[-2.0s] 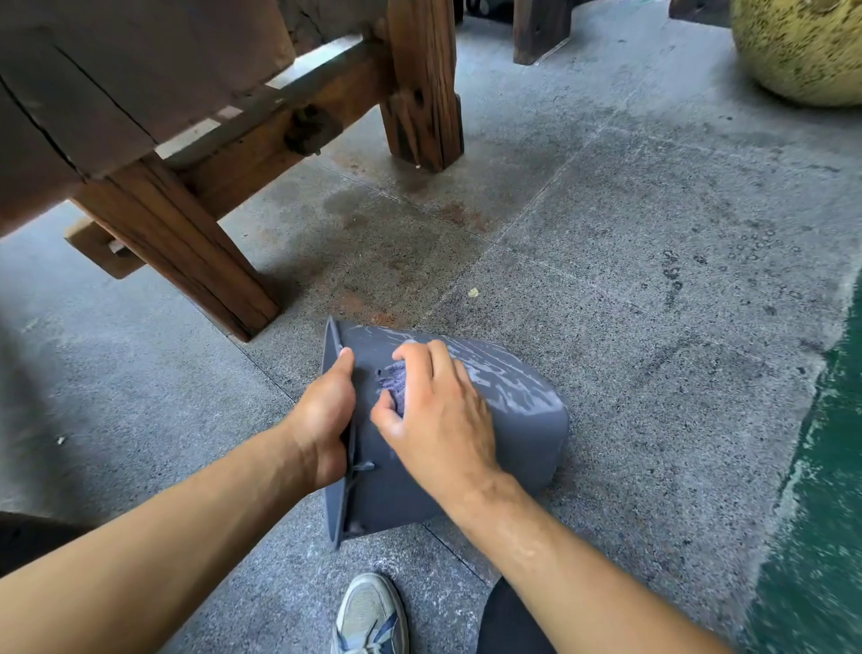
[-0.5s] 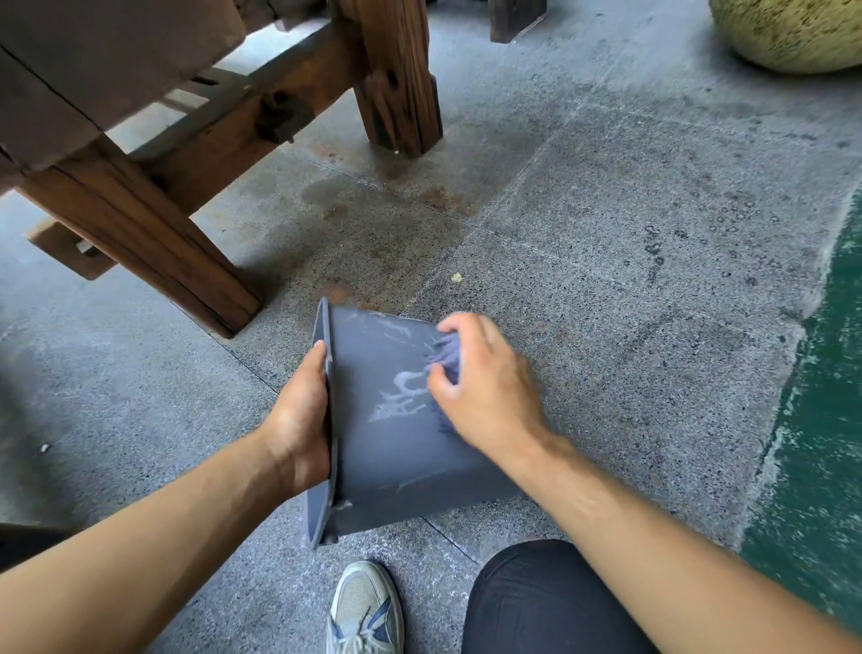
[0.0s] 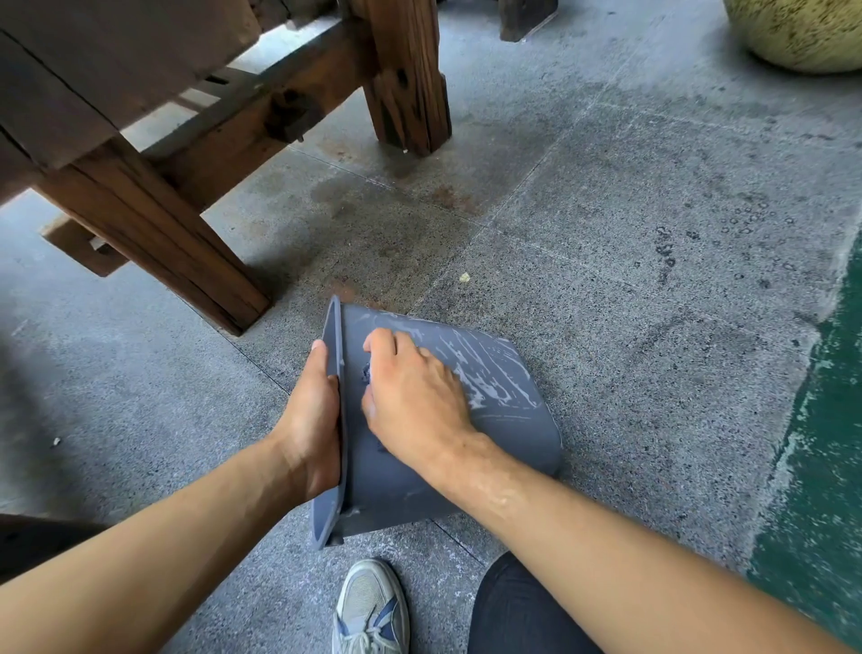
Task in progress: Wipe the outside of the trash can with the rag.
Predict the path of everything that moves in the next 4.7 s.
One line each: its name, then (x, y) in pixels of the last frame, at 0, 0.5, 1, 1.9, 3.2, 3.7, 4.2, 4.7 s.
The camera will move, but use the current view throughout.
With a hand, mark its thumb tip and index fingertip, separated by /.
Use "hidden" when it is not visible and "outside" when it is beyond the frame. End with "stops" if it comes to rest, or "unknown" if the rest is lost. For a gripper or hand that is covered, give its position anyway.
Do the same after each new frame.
gray plastic trash can: (428, 423) (420, 424) (431, 417) (436, 430) (454, 444) (460, 454) (448, 451) (457, 459)
purple rag: (368, 373) (435, 372) (516, 392) (422, 399) (517, 366) (396, 361) (447, 355) (512, 358)
left hand: (325, 337)/(399, 362) (325, 348)/(401, 383) (351, 353)/(400, 389) (376, 362)/(420, 382) (395, 362)/(433, 382) (371, 338)/(432, 363) (361, 345)/(425, 372) (351, 345)/(413, 394)
right hand: (380, 385)/(378, 348) (454, 374)/(445, 354) (524, 402)/(524, 380) (435, 416)/(425, 379) (504, 381)/(514, 342) (401, 372)/(407, 345) (455, 367)/(457, 348) (518, 367)/(519, 356)

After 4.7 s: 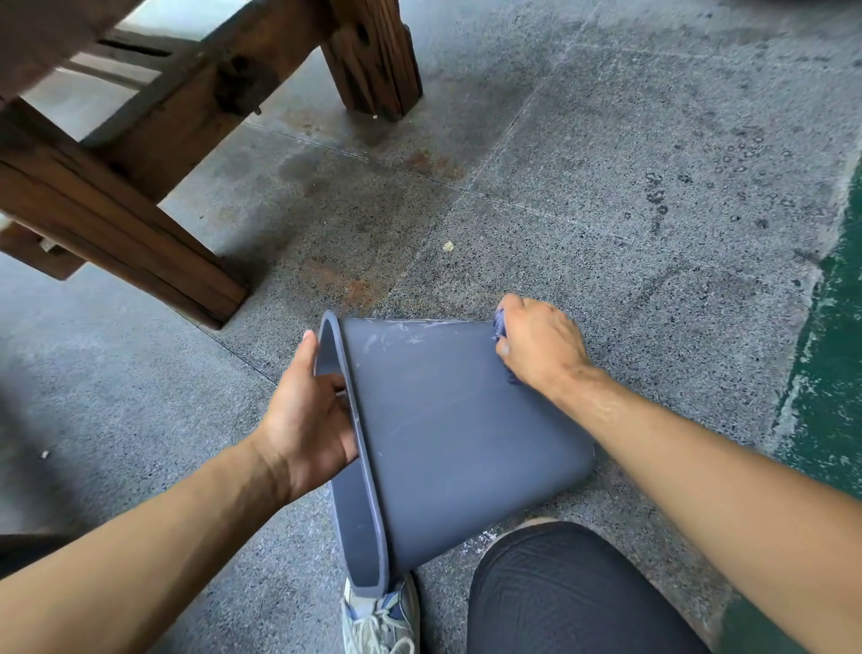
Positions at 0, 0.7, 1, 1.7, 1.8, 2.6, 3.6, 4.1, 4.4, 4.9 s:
gray plastic trash can: (447, 438) (455, 463) (437, 456) (429, 425) (424, 418) (432, 434) (427, 442) (432, 435) (414, 405) (395, 390)
purple rag: (500, 326) (543, 323) (436, 324) (416, 301) (452, 300) (556, 317) (443, 321) (492, 285) (383, 303) (422, 296)
left hand: (321, 328)/(395, 374) (323, 354)/(382, 379) (326, 319)/(391, 340) (351, 293)/(379, 326) (355, 299)/(377, 329) (340, 340)/(343, 339) (356, 338)/(355, 339) (337, 374)/(369, 349) (359, 374)/(384, 339) (335, 392)/(344, 367)
right hand: (507, 335)/(507, 324) (543, 332)/(544, 323) (427, 342)/(429, 311) (420, 320)/(424, 286) (450, 316)/(455, 285) (554, 315)/(560, 301) (447, 340)/(445, 302) (474, 292)/(483, 263) (376, 299)/(378, 266) (427, 303)/(429, 281)

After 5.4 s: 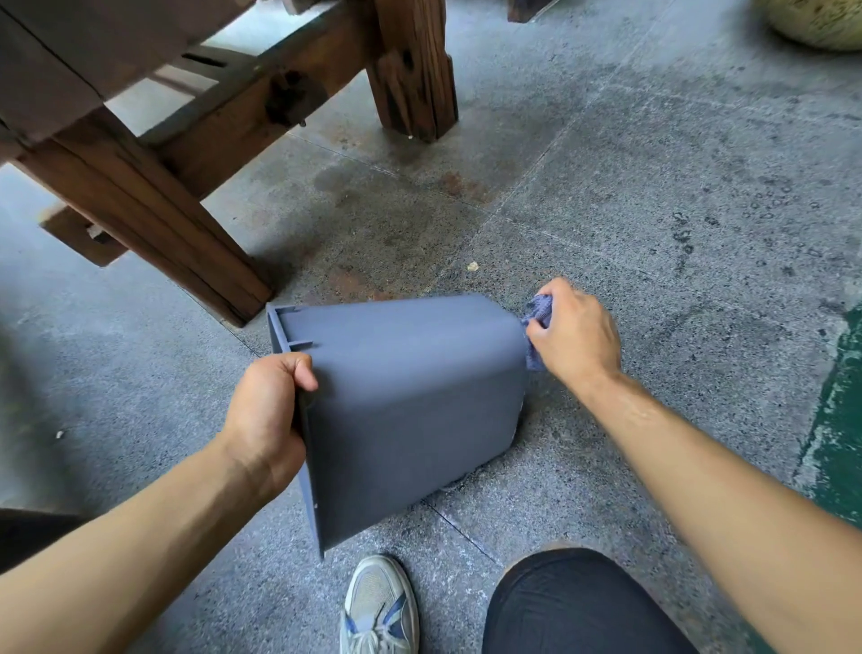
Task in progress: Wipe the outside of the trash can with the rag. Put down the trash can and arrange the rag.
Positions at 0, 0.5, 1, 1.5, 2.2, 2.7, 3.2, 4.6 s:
gray plastic trash can: (400, 405) (362, 405) (390, 355) (358, 341) (335, 311) stops
purple rag: (539, 318) (493, 409) (488, 437) (479, 442) (470, 396) hidden hidden hidden
left hand: (317, 399)/(326, 374) (366, 310)/(375, 320) (470, 247)/(447, 273) (484, 279)/(450, 304) (418, 362)/(416, 362) unknown
right hand: (533, 320)/(541, 299) (488, 407)/(474, 351) (474, 424)/(487, 353) (463, 424)/(480, 372) (475, 379)/(449, 364) unknown

